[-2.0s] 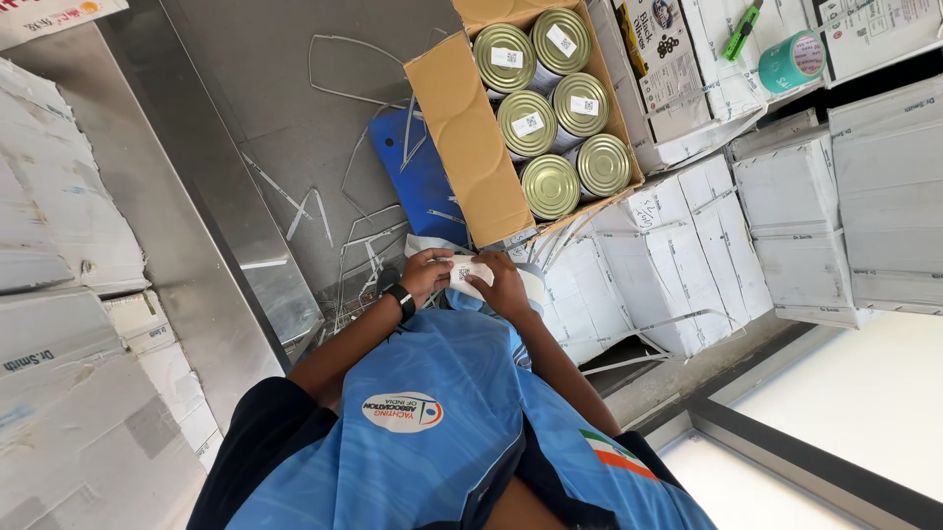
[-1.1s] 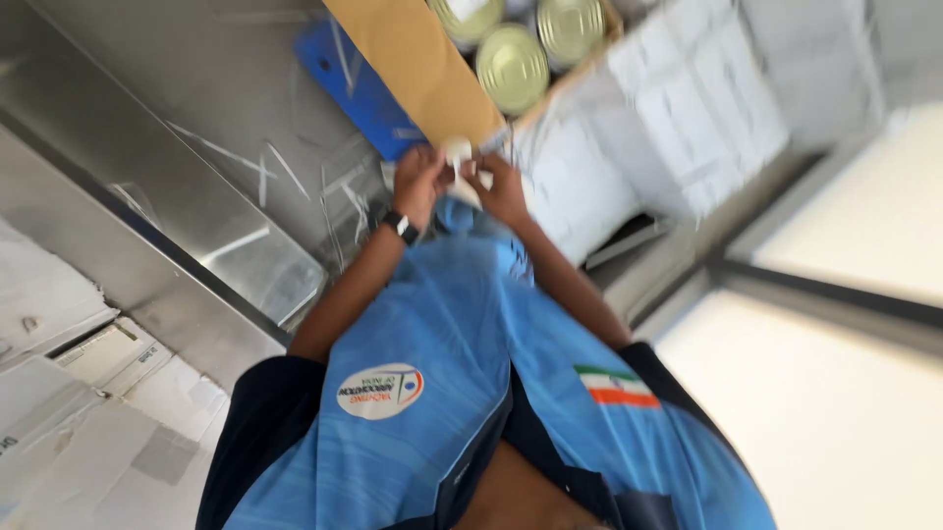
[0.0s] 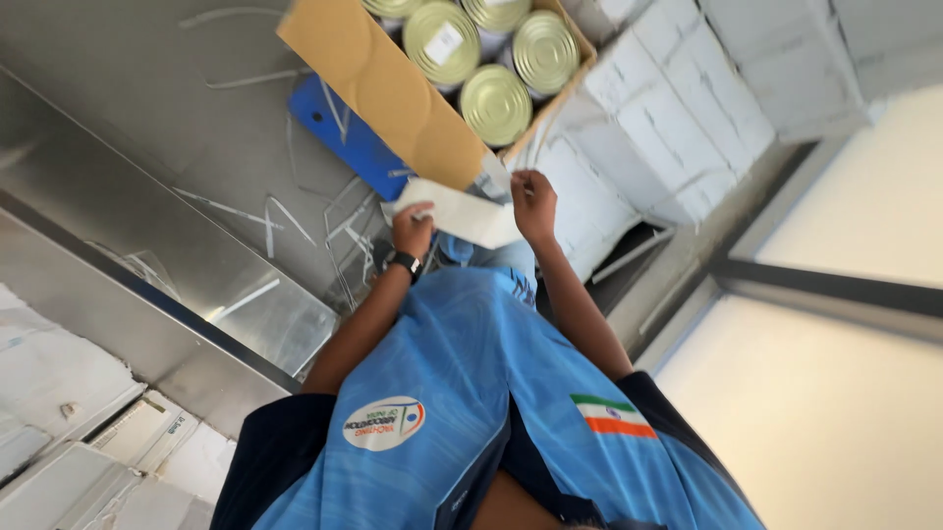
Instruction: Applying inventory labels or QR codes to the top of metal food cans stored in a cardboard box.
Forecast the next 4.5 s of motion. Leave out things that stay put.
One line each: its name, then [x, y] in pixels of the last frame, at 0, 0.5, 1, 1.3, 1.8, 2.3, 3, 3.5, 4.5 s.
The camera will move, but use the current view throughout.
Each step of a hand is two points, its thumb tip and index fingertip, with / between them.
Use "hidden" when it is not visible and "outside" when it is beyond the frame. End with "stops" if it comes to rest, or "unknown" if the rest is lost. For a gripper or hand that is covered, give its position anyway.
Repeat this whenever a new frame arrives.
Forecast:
white label backing strip roll: [454, 213] [436, 204] [458, 182] [481, 212] [476, 223] [476, 234] [470, 233] [477, 230] [471, 241]
white QR code sticker: hidden [396, 244] [483, 187] [578, 106] [603, 48] [607, 42] [597, 49] [582, 69] [554, 108]
left hand: [433, 213]/[436, 200] [426, 192]/[436, 200] [466, 203]/[468, 196] [448, 225]/[446, 220] [414, 242]/[409, 243] [415, 254]/[409, 257] [417, 255]/[412, 257] [416, 255]/[411, 258] [412, 262]/[407, 265]
right hand: [511, 178]/[511, 175] [462, 207]/[457, 200] [497, 193]/[501, 184] [557, 130]/[561, 134] [562, 90]/[566, 96] [562, 91]/[574, 94] [551, 118]/[557, 81] [568, 119]/[570, 82] [548, 129]/[543, 97]

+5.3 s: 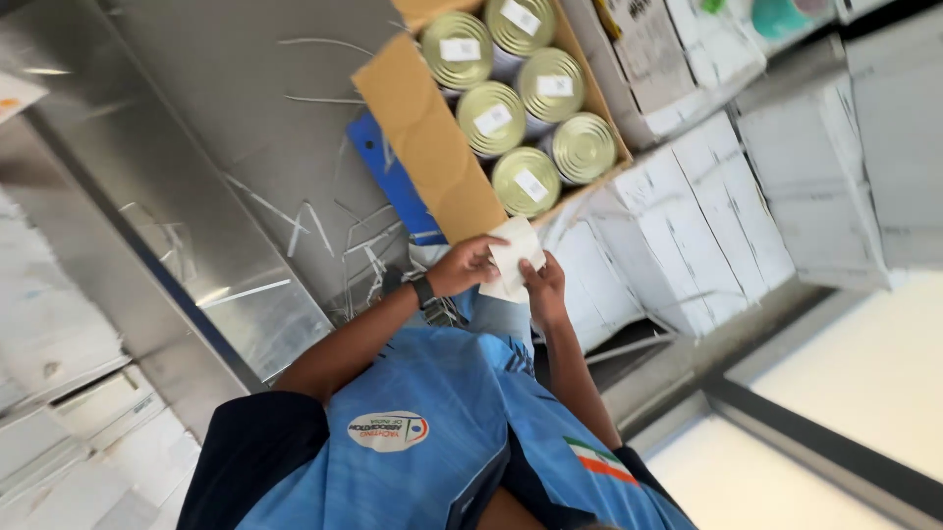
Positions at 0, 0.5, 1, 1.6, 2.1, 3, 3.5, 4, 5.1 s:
white label backing strip roll: [513, 256] [540, 257] [563, 257] [572, 212] [583, 194] [524, 227] [526, 227] [531, 225] [536, 231]
left hand: [490, 273]/[501, 246] [510, 262]/[504, 219] [569, 220]/[559, 220] [554, 244]/[556, 223] [539, 258]/[543, 232] [510, 221]/[509, 209] [520, 219]/[515, 210] [517, 207]/[516, 204] [525, 213]/[525, 209]

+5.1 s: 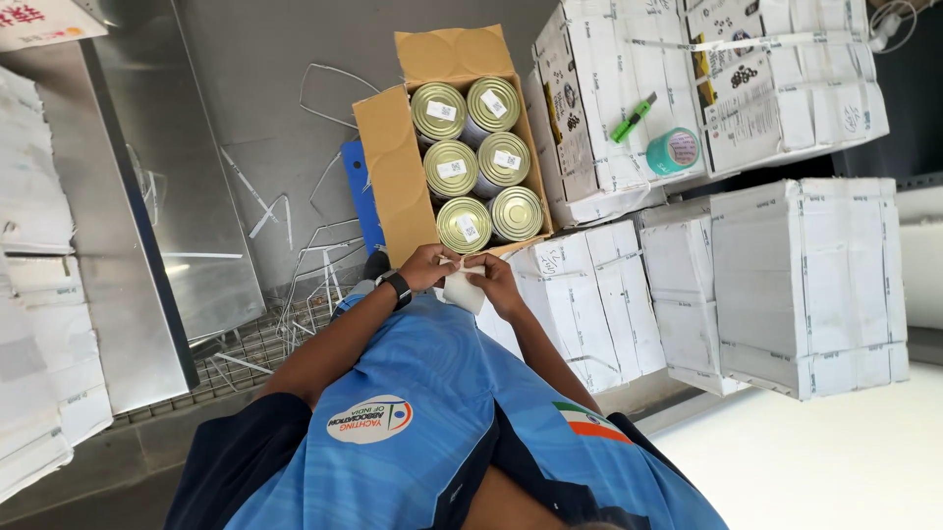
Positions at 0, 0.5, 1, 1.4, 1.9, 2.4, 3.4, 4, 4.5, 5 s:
white label backing strip roll: [463, 283] [464, 284] [472, 292] [478, 311] [492, 312] [490, 311] [473, 299] [473, 296] [479, 302] [486, 302]
left hand: [457, 263]/[459, 260] [458, 264]/[456, 262] [469, 275]/[466, 278] [486, 291]/[482, 294] [491, 299]/[488, 296] [486, 291]/[481, 293] [474, 289]/[477, 280] [473, 283]/[468, 277] [477, 302]/[483, 284] [488, 294]/[487, 284]
right hand: [469, 273]/[466, 262] [465, 274]/[463, 266] [481, 285]/[482, 278] [492, 309]/[491, 303] [504, 307]/[509, 301] [494, 303]/[493, 295] [487, 285]/[484, 276] [482, 281]/[480, 275] [493, 295]/[486, 301] [503, 294]/[501, 284]

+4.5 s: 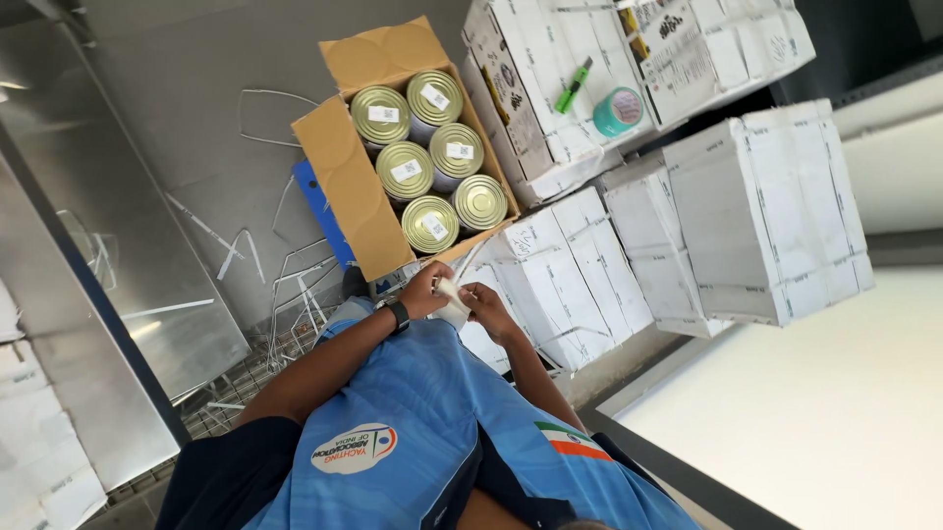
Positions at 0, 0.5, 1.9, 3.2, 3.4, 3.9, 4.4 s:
white label backing strip roll: [451, 296] [458, 295] [443, 253] [393, 310] [393, 314] [356, 327] [312, 302]
left hand: [449, 297]/[452, 277] [458, 287]/[456, 276] [436, 254]/[431, 241] [395, 324]/[374, 299] [399, 330]/[380, 300] [366, 324]/[354, 305] [335, 308]/[321, 280]
right hand: [462, 287]/[457, 293] [471, 284]/[468, 274] [456, 258]/[452, 236] [411, 286]/[396, 287] [395, 305]/[393, 307] [371, 351]/[336, 302] [327, 334]/[285, 278]

